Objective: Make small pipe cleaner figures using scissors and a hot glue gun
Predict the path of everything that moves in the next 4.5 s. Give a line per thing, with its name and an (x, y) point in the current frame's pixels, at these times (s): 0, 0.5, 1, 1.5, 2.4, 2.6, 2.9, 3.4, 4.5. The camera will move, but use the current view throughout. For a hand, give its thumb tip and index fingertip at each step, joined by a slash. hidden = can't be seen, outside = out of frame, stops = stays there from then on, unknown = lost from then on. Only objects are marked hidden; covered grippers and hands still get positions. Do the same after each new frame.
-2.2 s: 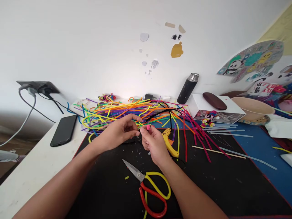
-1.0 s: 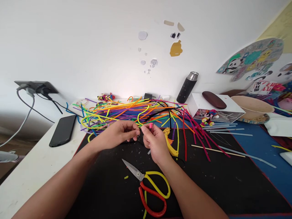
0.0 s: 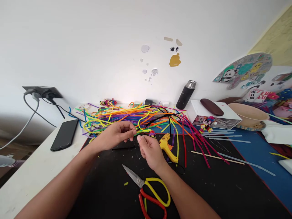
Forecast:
pink lighter: (145, 139) (143, 141) (142, 140) (142, 140) (144, 139) (145, 137) (148, 135) (152, 131) (153, 131)
left hand: (140, 133)/(134, 136) (142, 135)/(135, 139) (141, 136)/(135, 140) (142, 136)/(136, 140) (141, 136)/(135, 140) (140, 136)/(135, 140) (141, 134)/(135, 138) (141, 135)/(135, 139) (142, 135)/(138, 142)
right hand: (138, 135)/(143, 148) (135, 138)/(139, 149) (134, 139)/(139, 148) (135, 139)/(138, 148) (137, 136)/(143, 147) (137, 136)/(144, 146) (141, 133)/(146, 145) (145, 130)/(145, 135) (144, 131)/(146, 134)

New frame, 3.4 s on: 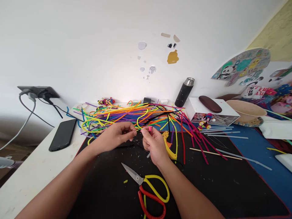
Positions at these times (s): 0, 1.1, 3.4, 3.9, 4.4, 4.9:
pink lighter: (150, 129) (151, 129) hidden (143, 136) hidden hidden

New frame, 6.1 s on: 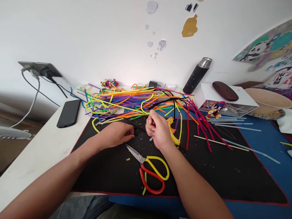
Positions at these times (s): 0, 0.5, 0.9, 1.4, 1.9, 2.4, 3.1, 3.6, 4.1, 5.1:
pink lighter: hidden hidden hidden hidden (162, 119) hidden hidden (152, 114) (152, 115) (151, 117)
small black pipe cleaner piece: hidden hidden hidden hidden hidden hidden (138, 109) (138, 109) (141, 114) (139, 119)
left hand: (133, 136)/(131, 138) (131, 130)/(131, 132) (135, 137)/(135, 136) (136, 131)/(134, 134) (142, 118)/(140, 120) (147, 117)/(148, 118) (138, 110)/(136, 110) (138, 111)/(136, 109) (142, 114)/(140, 111) (139, 120)/(136, 122)
right hand: (151, 108)/(152, 123) (152, 107)/(153, 124) (151, 107)/(153, 124) (153, 106)/(154, 123) (163, 102)/(160, 119) (162, 102)/(159, 120) (155, 105)/(155, 122) (146, 110)/(146, 119) (143, 114)/(145, 119) (140, 116)/(144, 120)

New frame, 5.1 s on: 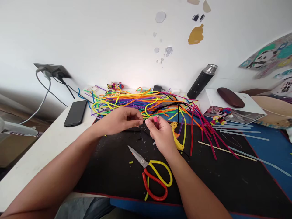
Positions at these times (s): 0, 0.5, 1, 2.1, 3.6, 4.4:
pink lighter: (156, 120) (154, 119) hidden (147, 125) (157, 119) (160, 118)
small black pipe cleaner piece: (144, 122) (139, 111) (142, 116) (144, 121) (144, 116) (145, 116)
left hand: (144, 123)/(140, 125) (142, 111)/(136, 115) (144, 116)/(138, 120) (147, 121)/(140, 123) (142, 115)/(141, 118) (146, 117)/(141, 122)
right hand: (146, 119)/(148, 123) (149, 117)/(147, 126) (144, 121)/(150, 134) (141, 125)/(147, 134) (151, 115)/(151, 124) (151, 115)/(152, 122)

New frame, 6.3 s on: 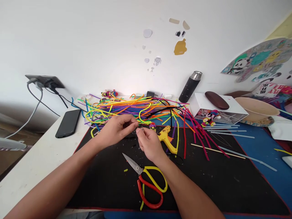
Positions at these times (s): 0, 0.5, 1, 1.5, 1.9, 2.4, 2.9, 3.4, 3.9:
pink lighter: (141, 130) (141, 130) (142, 130) (144, 128) (146, 126) (149, 124) stops
left hand: (138, 123)/(134, 129) (138, 124)/(134, 130) (138, 124)/(135, 130) (137, 124)/(133, 129) (137, 123)/(132, 129) (137, 124)/(132, 130) (139, 123)/(133, 130) (143, 127)/(137, 126) (142, 125)/(137, 126)
right hand: (135, 128)/(143, 139) (135, 130)/(142, 139) (135, 129)/(143, 139) (137, 126)/(144, 138) (147, 119)/(145, 133) (142, 122)/(143, 129) stops

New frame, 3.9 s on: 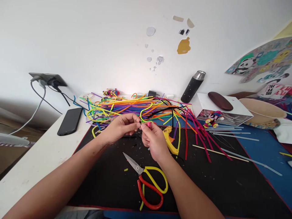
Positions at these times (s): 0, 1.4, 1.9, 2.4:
small black pipe cleaner piece: (140, 123) (141, 126) (135, 119) (137, 120)
left hand: (143, 125)/(138, 125) (143, 130)/(140, 132) (136, 119)/(132, 121) (139, 122)/(134, 124)
right hand: (142, 123)/(144, 129) (142, 122)/(144, 127) (147, 121)/(143, 134) (137, 127)/(144, 139)

